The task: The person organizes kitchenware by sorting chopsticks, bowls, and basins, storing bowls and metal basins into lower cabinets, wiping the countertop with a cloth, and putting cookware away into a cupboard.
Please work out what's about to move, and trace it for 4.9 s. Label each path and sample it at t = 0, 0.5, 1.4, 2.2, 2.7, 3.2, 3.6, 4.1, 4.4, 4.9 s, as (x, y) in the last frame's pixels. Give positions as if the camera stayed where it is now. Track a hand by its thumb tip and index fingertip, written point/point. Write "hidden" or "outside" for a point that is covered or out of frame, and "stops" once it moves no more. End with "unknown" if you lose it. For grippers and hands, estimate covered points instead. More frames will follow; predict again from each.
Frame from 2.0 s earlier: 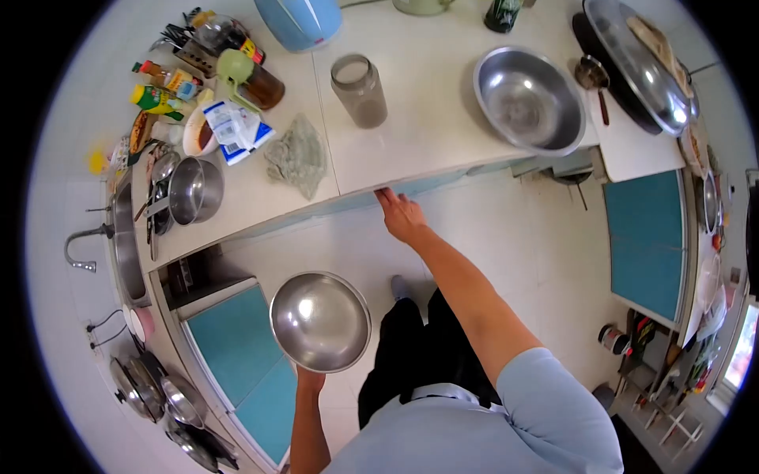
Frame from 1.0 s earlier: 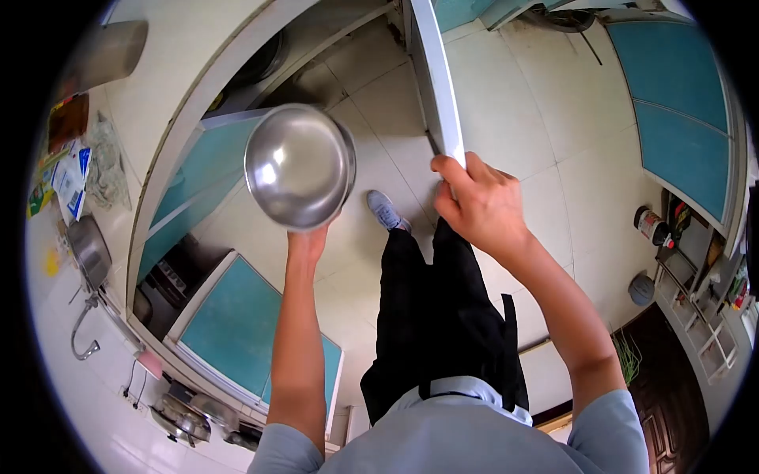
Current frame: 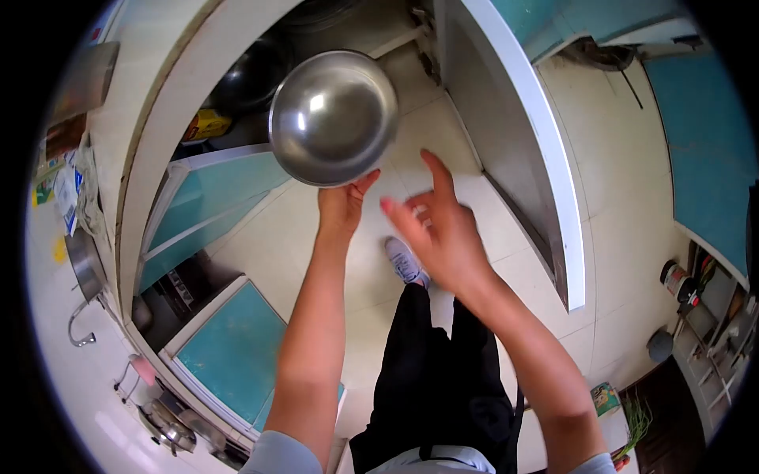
small steel bowl: (333, 118) (324, 36) hidden hidden hidden hidden hidden hidden hidden hidden
white plate with pink flowers: (359, 138) (346, 156) (335, 143) hidden hidden hidden hidden hidden hidden hidden
teal cabinet door: (512, 148) (512, 148) (512, 148) (512, 148) (512, 148) (505, 124) (511, 119) (545, 164) (528, 134) (511, 102)
left hand: (346, 159)/(353, 150) (340, 187)/(345, 179) (334, 171)/(338, 164) (273, 108)/(289, 90) (352, 319)/(353, 305) (275, 433)/(279, 411) (324, 384)/(329, 367) (314, 39)/(316, 39) outside outside
right hand: (394, 213)/(429, 160) (343, 40)/(352, 28) (313, 61)/(317, 40) (336, 65)/(341, 40) (344, 306)/(287, 266) (575, 290)/(592, 259) (567, 273)/(587, 268) (567, 277)/(595, 279) (562, 289)/(591, 286) (565, 293)/(588, 286)

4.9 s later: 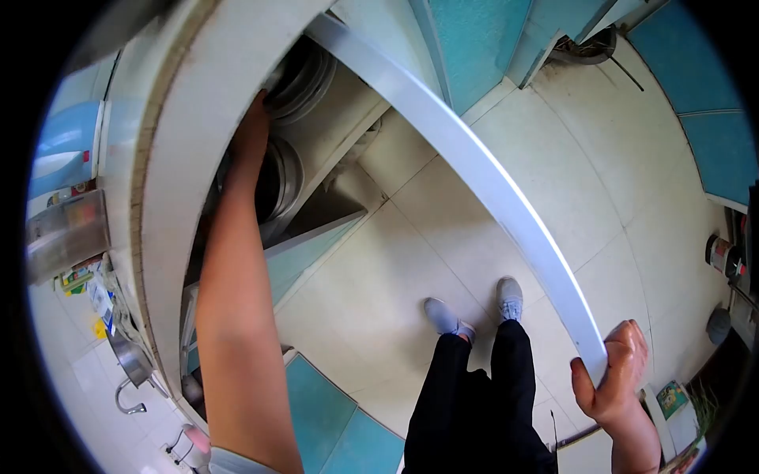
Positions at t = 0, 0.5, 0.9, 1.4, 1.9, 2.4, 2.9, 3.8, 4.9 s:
teal cabinet door: (480, 172) (480, 187) (487, 183) (424, 222) (344, 218) stops
left hand: (259, 97)/(248, 90) (263, 214)/(254, 208) (242, 203)/(226, 213) (377, 433)/(340, 410) (289, 460)/(262, 440) (198, 435)/(194, 407) (113, 316)/(122, 283) unknown
right hand: (579, 361)/(602, 353) (567, 354)/(598, 352) (567, 352)/(596, 347) (383, 404)/(420, 384) (214, 391)/(235, 325) unknown

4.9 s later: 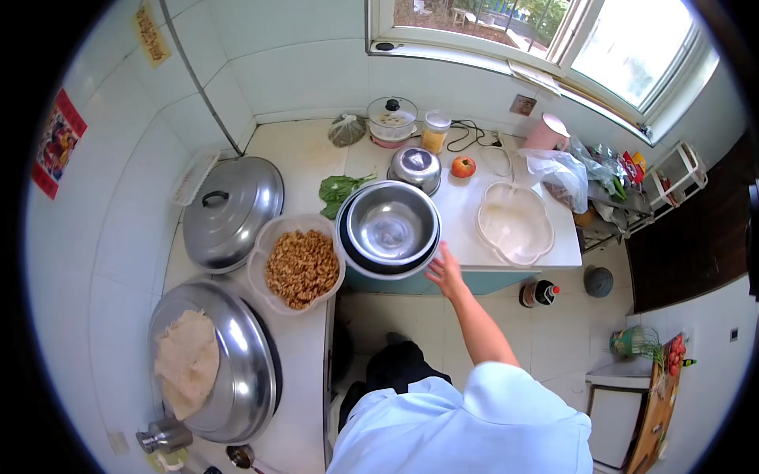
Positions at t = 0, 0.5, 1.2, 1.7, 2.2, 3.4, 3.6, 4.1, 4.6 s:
large steel basin: (388, 235) (388, 235) (389, 239) (396, 220) (328, 155) (303, 145) stops
empty translucent flower-shaped colander: (515, 224) (520, 215) (405, 207) (417, 193) (335, 132) (301, 127) stops
left hand: (320, 437)/(320, 437) (357, 317)/(352, 310) (381, 275)/(365, 264) (383, 262)/(369, 248) (316, 197)/(295, 209) (352, 419)/(345, 419) (396, 451)/(390, 452) outside outside
right hand: (443, 242)/(441, 247) (506, 237)/(501, 239) (443, 243)/(436, 253) (457, 237)/(456, 233) (363, 166)/(358, 172) (330, 200)/(330, 204) (335, 235)/(338, 235) (354, 383)/(350, 379) outside

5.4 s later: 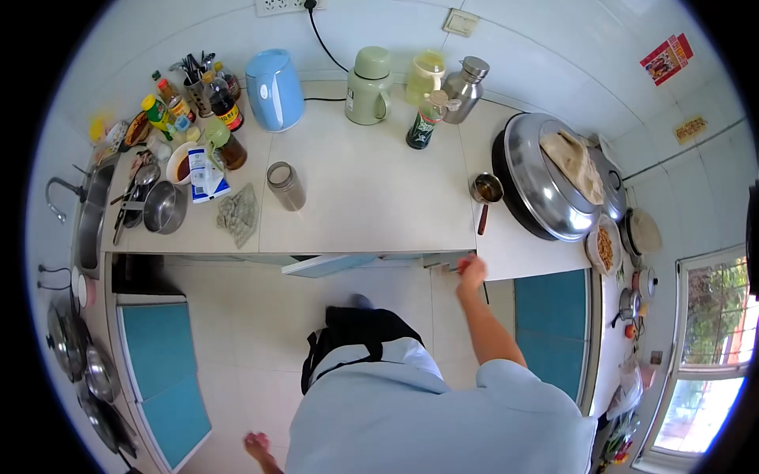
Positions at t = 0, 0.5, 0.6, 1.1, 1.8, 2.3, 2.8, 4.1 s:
small steel ladle with brown handle: (485, 191) (488, 190) (488, 195) (379, 132) (116, 162) (137, 110) (127, 115) (146, 131)
left hand: (248, 433)/(248, 431) (219, 366)/(219, 363) (209, 366)/(210, 364) (190, 346)/(192, 343) (187, 401)/(189, 400) (158, 377)/(159, 376) (144, 371)/(145, 369) (143, 368)/(144, 367)
right hand: (475, 257)/(469, 254) (485, 205)/(474, 216) (486, 207)/(477, 220) (367, 187)/(354, 208) (111, 174)/(110, 186) (128, 128)/(131, 130) (122, 134)/(125, 126) (143, 145)/(148, 141)

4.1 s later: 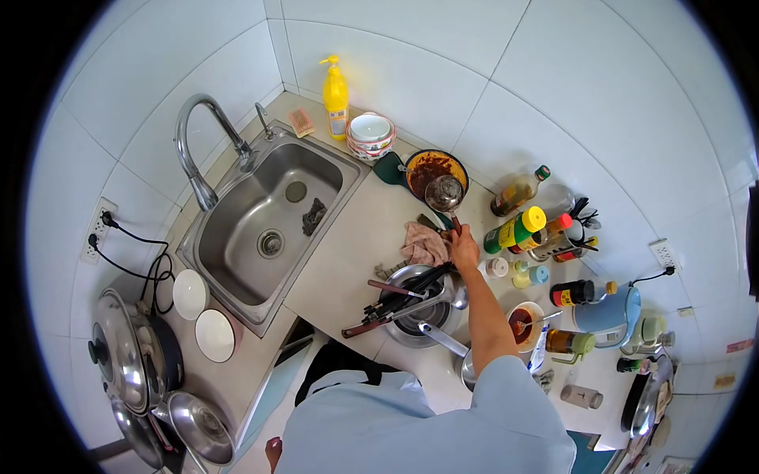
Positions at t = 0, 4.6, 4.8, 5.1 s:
small steel ladle with brown handle: (444, 194) (457, 163) (453, 165) (453, 180)
right hand: (454, 230)/(461, 230) (469, 196)/(459, 204) (464, 195)/(455, 205) (462, 206)/(459, 215)

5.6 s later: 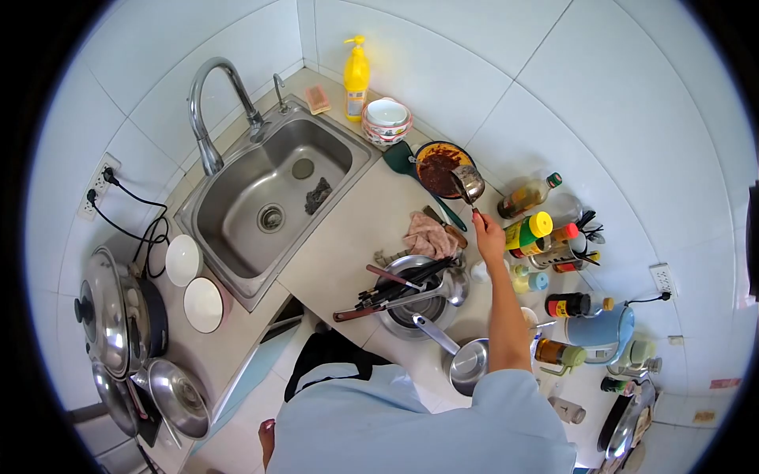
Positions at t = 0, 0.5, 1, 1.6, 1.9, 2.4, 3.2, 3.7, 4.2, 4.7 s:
small steel ladle with brown handle: (467, 184) (410, 188) (389, 199) stops
pink bowl with white inside: (205, 305) (205, 305) (205, 305) (205, 305) (205, 305) (205, 305) (201, 320) (178, 284) (186, 222) (185, 317)
white bowl with pink flowers: (183, 260) (183, 260) (183, 260) (183, 260) (183, 260) (183, 260) (183, 260) (212, 232) (214, 223) (185, 297)
left hand: (273, 423)/(271, 420) (273, 416)/(273, 412) (261, 410)/(261, 406) (254, 366)/(256, 364) (265, 363)/(267, 362) (233, 358)/(235, 354) (203, 341)/(204, 326) (172, 306)/(162, 290) (180, 253)/(167, 224) (190, 315)/(183, 310)
right hand: (478, 214)/(479, 218) (423, 225)/(421, 240) (380, 218)/(372, 229) (382, 349)/(391, 336) (459, 411)/(461, 405) (443, 368)/(440, 364) (204, 265)/(217, 252) (229, 246)/(223, 251) (235, 239)/(228, 242) (207, 282)/(202, 266)

